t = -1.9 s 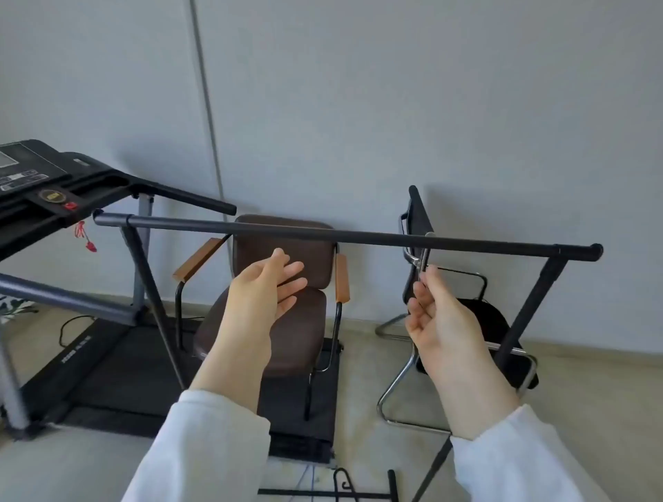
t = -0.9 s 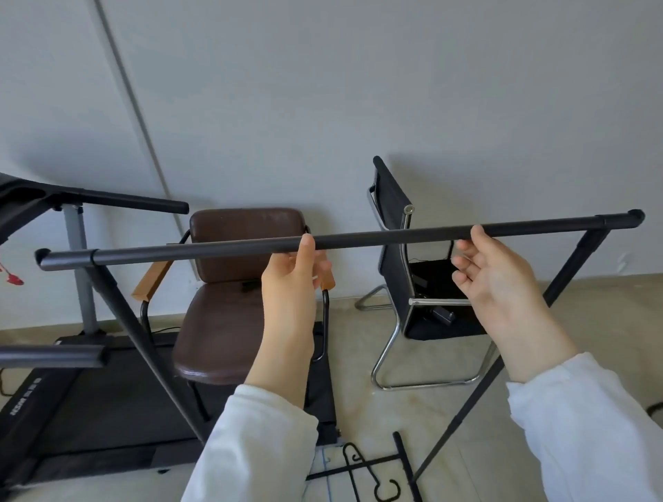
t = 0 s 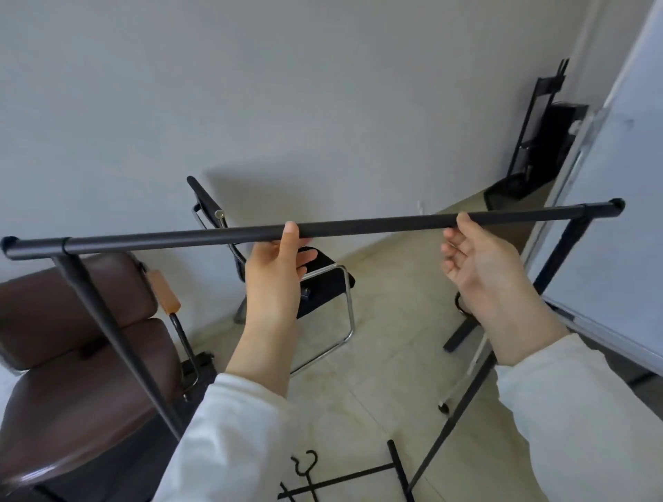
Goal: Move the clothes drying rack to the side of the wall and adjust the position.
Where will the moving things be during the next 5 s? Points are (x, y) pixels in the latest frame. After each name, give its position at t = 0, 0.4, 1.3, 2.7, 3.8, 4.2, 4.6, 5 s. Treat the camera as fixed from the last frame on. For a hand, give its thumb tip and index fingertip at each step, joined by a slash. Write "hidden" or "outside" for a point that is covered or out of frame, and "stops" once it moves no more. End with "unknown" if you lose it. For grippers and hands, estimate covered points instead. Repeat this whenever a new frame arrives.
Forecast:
black clothes drying rack: (326, 229) (658, 284) hidden hidden hidden hidden hidden hidden
left hand: (288, 219)/(303, 229) (568, 259)/(581, 270) unknown
right hand: (457, 213)/(448, 220) outside unknown

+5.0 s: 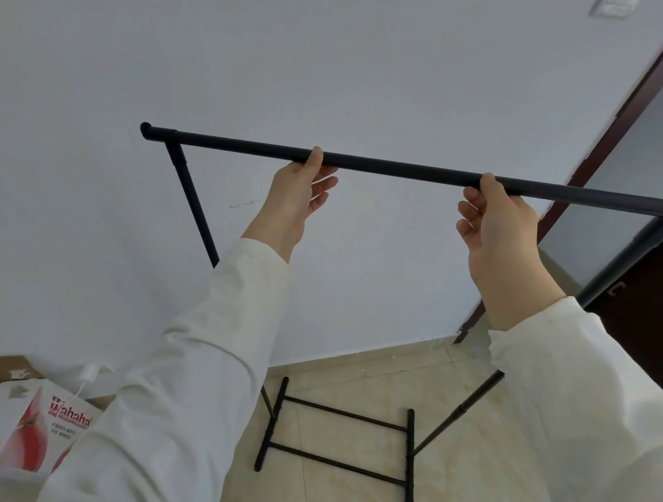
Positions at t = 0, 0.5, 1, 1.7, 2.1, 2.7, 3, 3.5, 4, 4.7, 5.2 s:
black clothes drying rack: (394, 169) (389, 167) (386, 168) (401, 177) (439, 183) (439, 183) (435, 179) (435, 166) (411, 143) (435, 136) (443, 134)
left hand: (318, 147)/(329, 156) (312, 144)/(324, 153) (306, 148)/(316, 155) (309, 163)/(325, 169) (439, 211)/(445, 214) (621, 217)/(621, 188) (591, 209)/(583, 196) (568, 181)/(555, 176) (542, 140)/(527, 136) (545, 128)/(529, 127) (547, 126)/(532, 124)
right hand: (487, 174)/(478, 181) (479, 176)/(470, 180) (467, 176)/(459, 181) (475, 189)/(464, 196) (566, 279)/(558, 278) (577, 307)/(578, 294) (555, 301)/(555, 292) (538, 276)/(549, 274) (517, 234)/(526, 230) (517, 211)/(524, 207) (519, 206)/(523, 201)

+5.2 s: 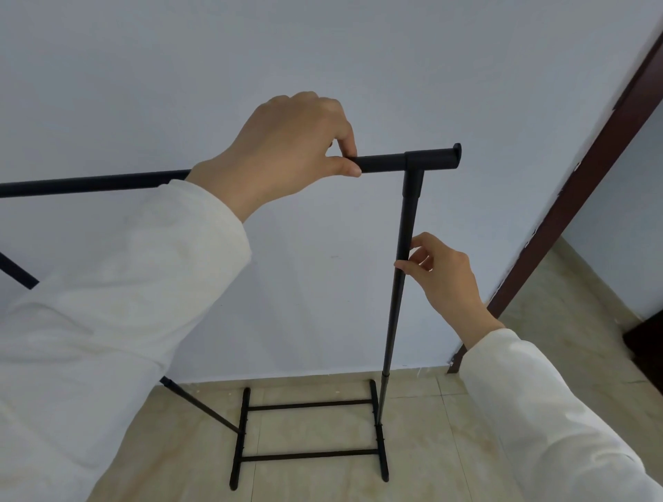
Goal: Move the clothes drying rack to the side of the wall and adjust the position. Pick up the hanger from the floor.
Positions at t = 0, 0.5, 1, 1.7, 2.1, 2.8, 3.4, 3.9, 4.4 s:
left hand: (365, 159)/(355, 154) (361, 163)/(354, 161) (381, 211)/(393, 204) unknown
right hand: (395, 259)/(402, 251) (395, 261)/(403, 254) (437, 319)/(448, 313) unknown

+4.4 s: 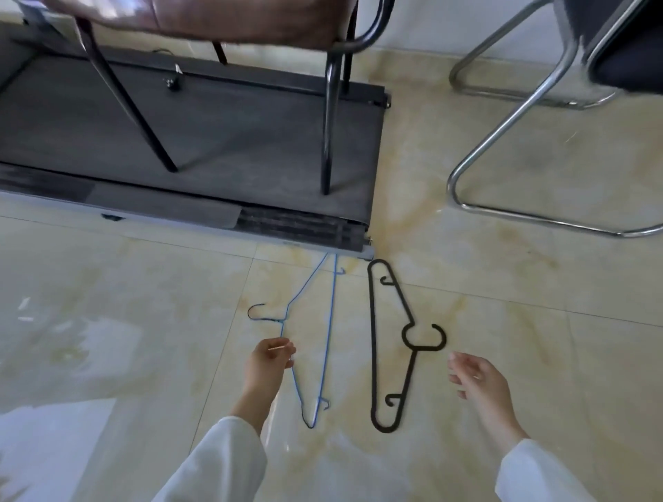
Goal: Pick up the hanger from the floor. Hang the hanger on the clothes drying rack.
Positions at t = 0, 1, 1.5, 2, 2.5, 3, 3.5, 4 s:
black plastic hanger: (395, 342) (395, 342) (393, 340) (391, 365) hidden hidden hidden hidden
blue wire hanger: (310, 333) (310, 333) (324, 334) (336, 376) outside hidden hidden hidden
left hand: (290, 346)/(289, 343) (289, 351)/(287, 352) (309, 356)/(310, 354) (348, 374)/(346, 373) (348, 453)/outside unknown
right hand: (448, 355)/(450, 356) (408, 360)/(409, 368) (403, 357)/(406, 362) (394, 361)/(395, 364) unknown

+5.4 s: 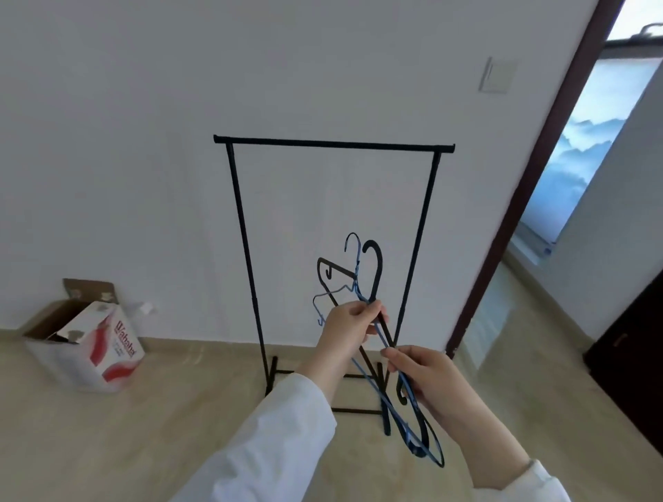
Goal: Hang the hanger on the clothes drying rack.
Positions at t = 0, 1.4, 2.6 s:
black plastic hanger: (373, 347) (357, 172) (353, 189)
blue wire hanger: (368, 357) (355, 178) (344, 195)
left hand: (379, 299)/(391, 313) (357, 155)/(363, 158) (354, 179)/(352, 184)
right hand: (382, 348)/(381, 368) (367, 173)/(366, 176) (360, 190)/(358, 193)

